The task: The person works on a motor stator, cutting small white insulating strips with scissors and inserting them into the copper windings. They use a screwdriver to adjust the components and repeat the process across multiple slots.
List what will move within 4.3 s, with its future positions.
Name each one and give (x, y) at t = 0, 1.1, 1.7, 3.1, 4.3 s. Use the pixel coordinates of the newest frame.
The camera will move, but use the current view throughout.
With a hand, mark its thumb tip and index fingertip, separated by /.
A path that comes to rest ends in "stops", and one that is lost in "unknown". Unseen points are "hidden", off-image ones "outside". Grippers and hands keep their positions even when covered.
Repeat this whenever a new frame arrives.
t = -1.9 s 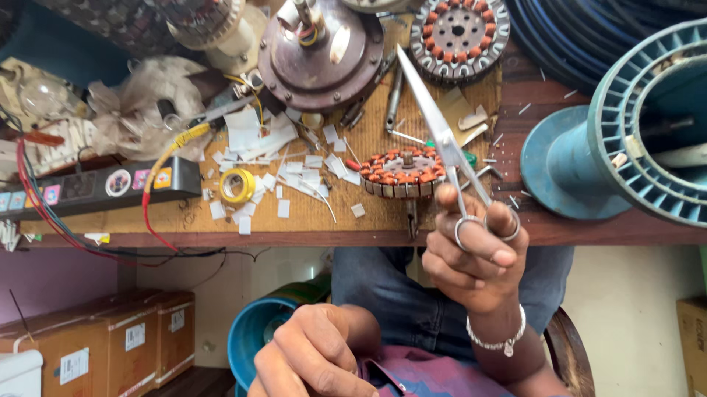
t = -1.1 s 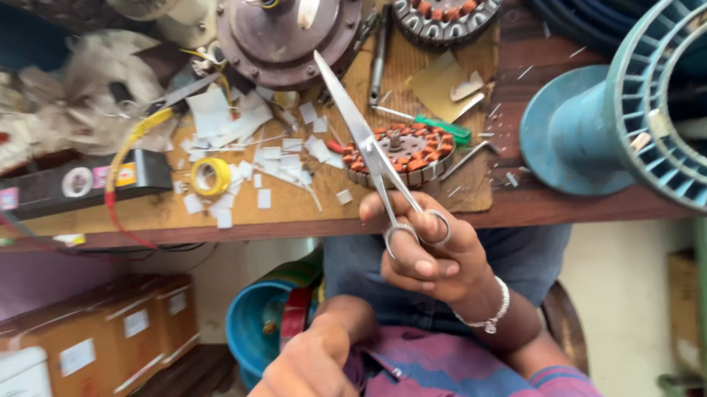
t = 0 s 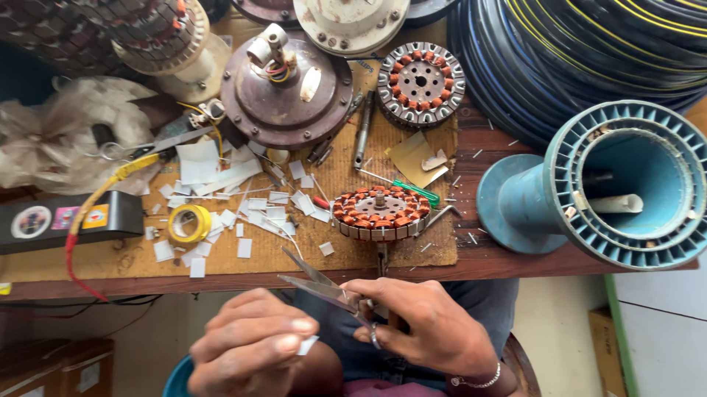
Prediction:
large steel scissors: (345, 300) (359, 296) (351, 296) (353, 274) (335, 269)
small white insulating strip: (307, 345) hidden hidden (314, 247) hidden
left hand: (301, 340)/(288, 332) (332, 295)/(324, 281) (292, 286)/(288, 271) (308, 244)/(304, 239) (277, 245)/(276, 235)
right hand: (358, 338)/(343, 287) (377, 324)/(361, 272) (382, 324)/(358, 276) (373, 323)/(363, 264) (378, 318)/(359, 265)

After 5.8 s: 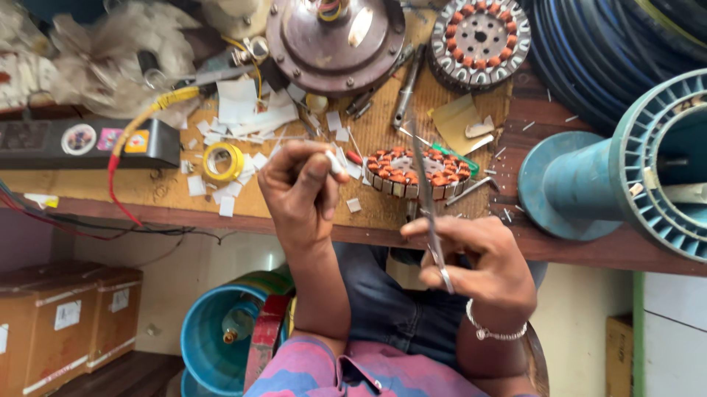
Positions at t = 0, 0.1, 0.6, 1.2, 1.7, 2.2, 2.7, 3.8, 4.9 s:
large steel scissors: (426, 204) (453, 193) (463, 143) (481, 141) (469, 151) (418, 215) (440, 173) (449, 211) (423, 246)
small white insulating strip: (335, 163) (332, 165) (334, 201) (339, 225) (360, 259) (361, 329) (382, 202) (434, 158) (417, 215)
left hand: (320, 158)/(328, 149) (313, 162)/(324, 152) (317, 196)/(332, 190) (326, 219)/(335, 209) (344, 242)/(353, 242) (343, 305)/(351, 308) (372, 199)/(370, 186) (426, 151)/(430, 143) (410, 209)/(414, 206)
right hand: (417, 280)/(410, 229) (432, 283)/(422, 232) (509, 208)/(454, 190) (526, 207)/(475, 189) (518, 217)/(463, 201) (429, 302)/(410, 266) (423, 253)/(418, 207) (433, 282)/(426, 229) (402, 317)/(394, 265)

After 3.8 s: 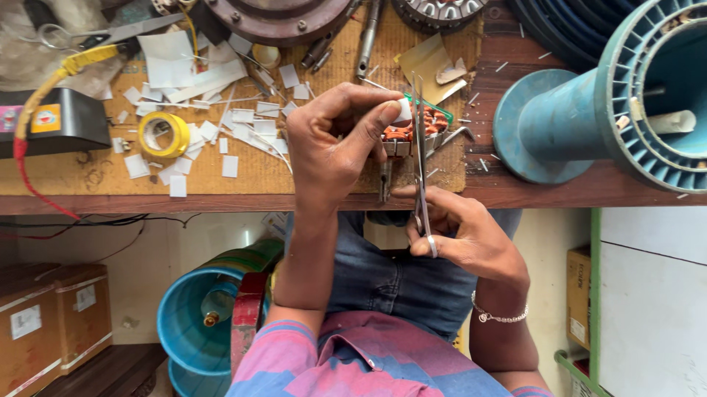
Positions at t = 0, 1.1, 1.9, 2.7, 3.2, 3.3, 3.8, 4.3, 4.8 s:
large steel scissors: (421, 171) (397, 209) (394, 205) (552, 218) (469, 166) (454, 169) (413, 207) stops
small white insulating strip: (402, 111) (388, 180) (379, 178) (366, 194) (404, 204) (401, 192) (407, 183) stops
left hand: (392, 104)/(395, 94) (380, 174)/(383, 170) (373, 169)/(373, 167) (352, 197)/(349, 190) (385, 203)/(395, 188) (388, 193)/(395, 175) (397, 176)/(400, 170) (399, 181)/(400, 176) (401, 173)/(403, 169)
right hand: (410, 249)/(399, 193) (381, 290)/(368, 236) (379, 290)/(369, 239) (463, 282)/(467, 204) (415, 238)/(422, 197) (411, 248)/(411, 205) (394, 309)/(377, 238) (393, 310)/(376, 239) (390, 299)/(379, 239)

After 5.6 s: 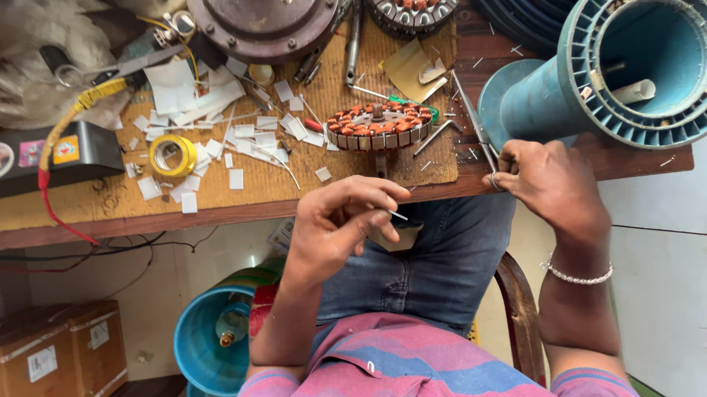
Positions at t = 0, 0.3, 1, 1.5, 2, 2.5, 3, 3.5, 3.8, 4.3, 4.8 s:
large steel scissors: (482, 135) (475, 117) stops
small white insulating strip: (398, 215) (406, 215) (424, 205) (421, 211) (400, 191) (428, 195) (409, 201) (402, 224) (399, 231) (389, 209) (396, 219)
left hand: (382, 213)/(385, 206) (393, 217)/(396, 208) (415, 208)/(417, 198) (413, 219)/(414, 214) (394, 195)/(393, 188) (416, 197)/(419, 183) (395, 211)/(401, 201) (395, 229)/(397, 222) (396, 234)/(395, 230) (386, 211)/(382, 207) (390, 224)/(386, 211)
right hand: (490, 178)/(505, 161) (457, 179)/(461, 149) (426, 210)/(435, 196) (435, 225)/(436, 207) (407, 195)/(410, 184) (430, 205)/(433, 180) (408, 206)/(413, 199) (404, 231)/(411, 218) (402, 238)/(411, 224) (394, 211)/(398, 199) (392, 222)/(400, 208)

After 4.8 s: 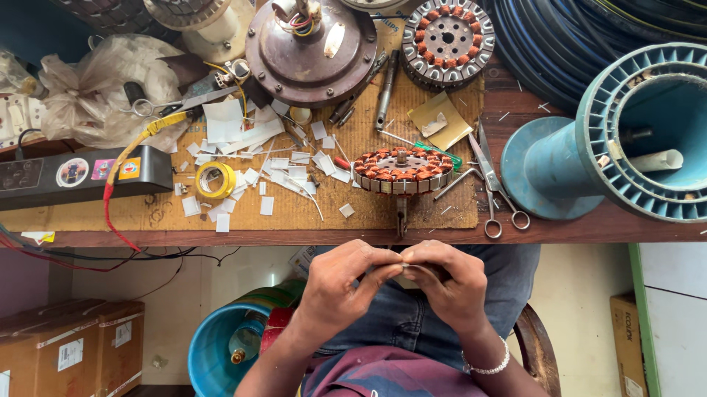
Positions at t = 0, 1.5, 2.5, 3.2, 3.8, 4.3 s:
small white insulating strip: (404, 265) (479, 233) (435, 204) (434, 201) (439, 195) (437, 195)
copper-wound stator with shaft: (402, 170) (402, 170) (421, 176) (422, 176) stops
left hand: (396, 269)/(393, 257) (398, 262)/(393, 202) (417, 195)/(438, 174) (419, 205)/(427, 172) (415, 198)/(433, 167) (415, 194)/(434, 161)
right hand: (402, 267)/(410, 254) (479, 234)/(490, 227) (437, 200)/(442, 204) (436, 201)/(438, 203) (444, 200)/(439, 195) (446, 200)/(437, 195)

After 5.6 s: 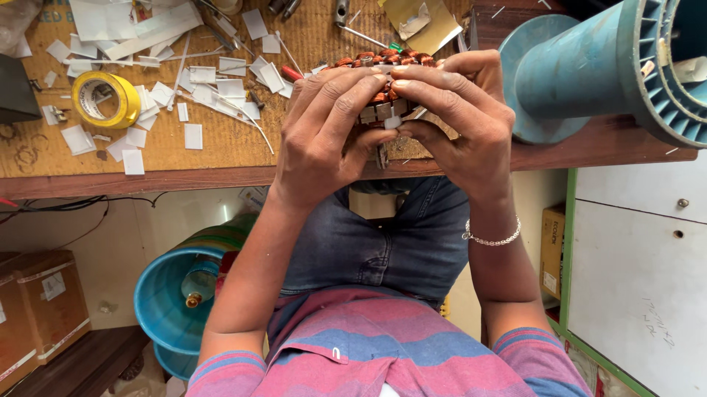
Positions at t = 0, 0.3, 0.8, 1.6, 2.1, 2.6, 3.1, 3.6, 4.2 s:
copper-wound stator with shaft: (378, 86) (383, 84) (392, 84) (393, 79) (395, 78) (392, 75) (390, 75) (391, 65) (380, 77)
left hand: (397, 130)/(375, 75) (401, 127)/(383, 73) (405, 121)/(387, 75) (399, 113)/(380, 71) (396, 109)/(381, 71) (401, 103)/(383, 69) (410, 105)/(396, 63) (417, 99)/(395, 64) (408, 115)/(391, 64)
right hand: (388, 127)/(398, 82) (394, 124)/(402, 84) (400, 122)/(411, 82) (395, 117)/(409, 80) (397, 115)/(410, 79) (402, 109)/(414, 76) (405, 110)/(422, 74) (410, 100)/(423, 66) (455, 89)/(462, 57)

